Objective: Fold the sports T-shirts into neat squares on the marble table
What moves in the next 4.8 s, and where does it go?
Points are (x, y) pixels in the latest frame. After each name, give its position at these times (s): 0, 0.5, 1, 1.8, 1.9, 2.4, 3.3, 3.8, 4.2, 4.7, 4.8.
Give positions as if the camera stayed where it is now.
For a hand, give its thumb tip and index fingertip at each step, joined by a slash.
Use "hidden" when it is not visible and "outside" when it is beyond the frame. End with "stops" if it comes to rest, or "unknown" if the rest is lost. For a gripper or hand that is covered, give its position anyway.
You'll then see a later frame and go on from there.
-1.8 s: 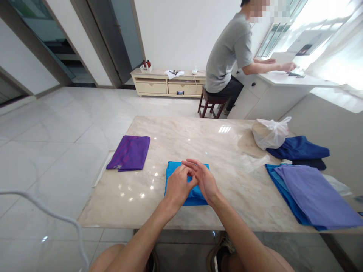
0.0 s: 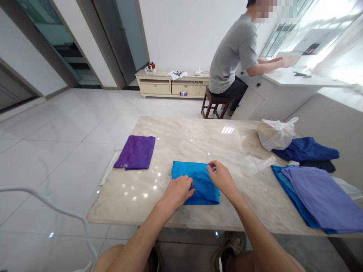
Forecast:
folded bright blue T-shirt: (196, 182) (195, 183) (191, 183) (149, 151) (144, 149) (139, 151) (138, 148) stops
lavender printed T-shirt: (323, 197) (323, 197) (323, 197) (323, 197) (323, 197) (323, 197) (323, 197) (323, 197) (323, 197) (327, 188) (336, 192)
left hand: (192, 190)/(192, 189) (192, 199)/(192, 200) (175, 170)/(177, 173) (66, 177)/(71, 179) (62, 178)/(67, 180) (76, 170)/(81, 172) (171, 209)/(172, 210) outside/(136, 256) (163, 271)/(160, 254) (169, 265)/(165, 251) (167, 268)/(164, 254)
right hand: (208, 166)/(208, 165) (209, 176)/(216, 176) (205, 172)/(207, 177) (143, 135)/(153, 131) (137, 127)/(145, 124) (128, 150)/(135, 142) (278, 260)/(269, 246) (261, 255)/(254, 243) (320, 224)/(312, 212) outside outside

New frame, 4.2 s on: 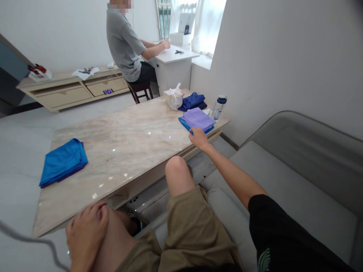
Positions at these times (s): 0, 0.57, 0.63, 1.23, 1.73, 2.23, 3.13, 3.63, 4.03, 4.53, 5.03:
lavender printed T-shirt: (198, 118) (191, 117) (188, 117) (107, 251) (136, 243) (105, 257) (107, 193) (63, 87) (124, 142) (130, 141) (134, 153)
left hand: (101, 206)/(104, 205) (107, 202)/(109, 202) (105, 204)/(108, 204) (56, 241)/(97, 225) outside/(120, 246) outside/(36, 259) outside outside (105, 185)/(104, 185) (114, 171)/(109, 165) (114, 195)/(113, 189)
right hand: (189, 135)/(189, 132) (196, 113)/(196, 114) (191, 106)/(192, 107) (62, 260)/(101, 225) (109, 269)/(125, 242) outside/(131, 258) (133, 150)/(159, 142) (112, 56)/(143, 77) (155, 153)/(159, 152) (149, 151)/(151, 142) (161, 164)/(161, 156)

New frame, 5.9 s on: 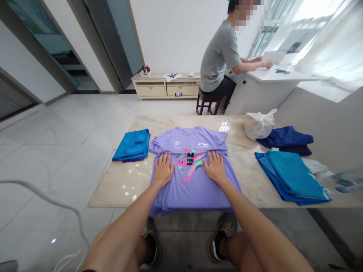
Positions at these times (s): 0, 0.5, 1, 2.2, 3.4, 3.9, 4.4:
lavender printed T-shirt: (191, 166) (193, 153) (193, 169) (194, 189) (192, 185) (188, 186) (189, 190)
left hand: (172, 163)/(171, 154) (176, 143)/(173, 136) (173, 172)/(168, 161) (165, 205)/(165, 188) (167, 175)/(163, 162) (156, 179)/(154, 165) (165, 182)/(165, 168)
right hand: (204, 160)/(209, 152) (204, 141)/(208, 135) (208, 170)/(213, 160) (220, 198)/(220, 188) (230, 158)/(232, 160) (236, 159)/(238, 161) (222, 166)/(226, 158)

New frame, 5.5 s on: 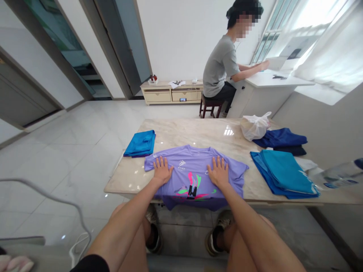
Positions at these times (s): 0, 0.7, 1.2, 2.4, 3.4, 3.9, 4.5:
lavender printed T-shirt: (193, 181) (195, 180) (193, 181) (187, 178) (188, 179) (187, 180) (185, 181)
left hand: (172, 166)/(164, 158) (175, 173)/(174, 158) (176, 177)/(171, 161) (168, 173)/(164, 156) (166, 177)/(162, 160) (167, 178)/(165, 160) (166, 183)/(164, 163)
right hand: (209, 166)/(214, 158) (230, 160)/(242, 160) (230, 163)/(235, 161) (227, 161)/(233, 165) (235, 164)/(244, 170) (232, 163)/(237, 166) (211, 158)/(216, 166)

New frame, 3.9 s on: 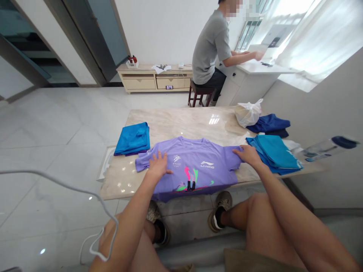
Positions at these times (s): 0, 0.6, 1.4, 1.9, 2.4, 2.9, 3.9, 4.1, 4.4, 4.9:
lavender printed T-shirt: (191, 172) (190, 174) (193, 170) (193, 167) (192, 165) (192, 165) (196, 164) (196, 164) (195, 165) (193, 170)
left hand: (170, 173)/(165, 154) (170, 178)/(163, 157) (183, 159)/(178, 149) (175, 150)/(170, 142) (145, 149)/(140, 151) (150, 151)/(150, 150) (175, 148)/(174, 145) (180, 146)/(180, 141) (185, 158)/(184, 149) (179, 163)/(179, 156)
right hand: (233, 149)/(237, 152) (215, 147)/(220, 154) (205, 156)/(207, 146) (203, 147)/(205, 140) (201, 154)/(203, 147) (206, 150)/(207, 144) (207, 153)/(208, 150) (210, 152)/(210, 149) (208, 152)/(207, 146) (206, 160)/(204, 152)

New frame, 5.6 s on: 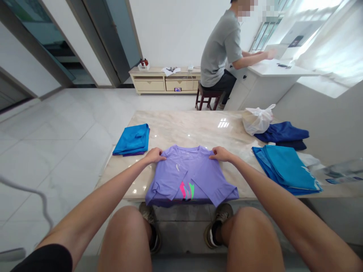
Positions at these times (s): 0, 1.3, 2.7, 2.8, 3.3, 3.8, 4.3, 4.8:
lavender printed T-shirt: (189, 178) (188, 168) stops
left hand: (165, 159)/(162, 159) (152, 163)/(159, 162) outside/(138, 261) outside/(144, 269) (157, 255)/(154, 225) (216, 244)/(220, 229) outside/(194, 254) outside/(179, 261)
right hand: (210, 158)/(214, 157) (222, 166)/(216, 166) (240, 224)/(235, 217) (238, 222)/(234, 217) (229, 228)/(226, 224) (238, 229)/(232, 226) (250, 247)/(245, 237) (236, 227)/(238, 227)

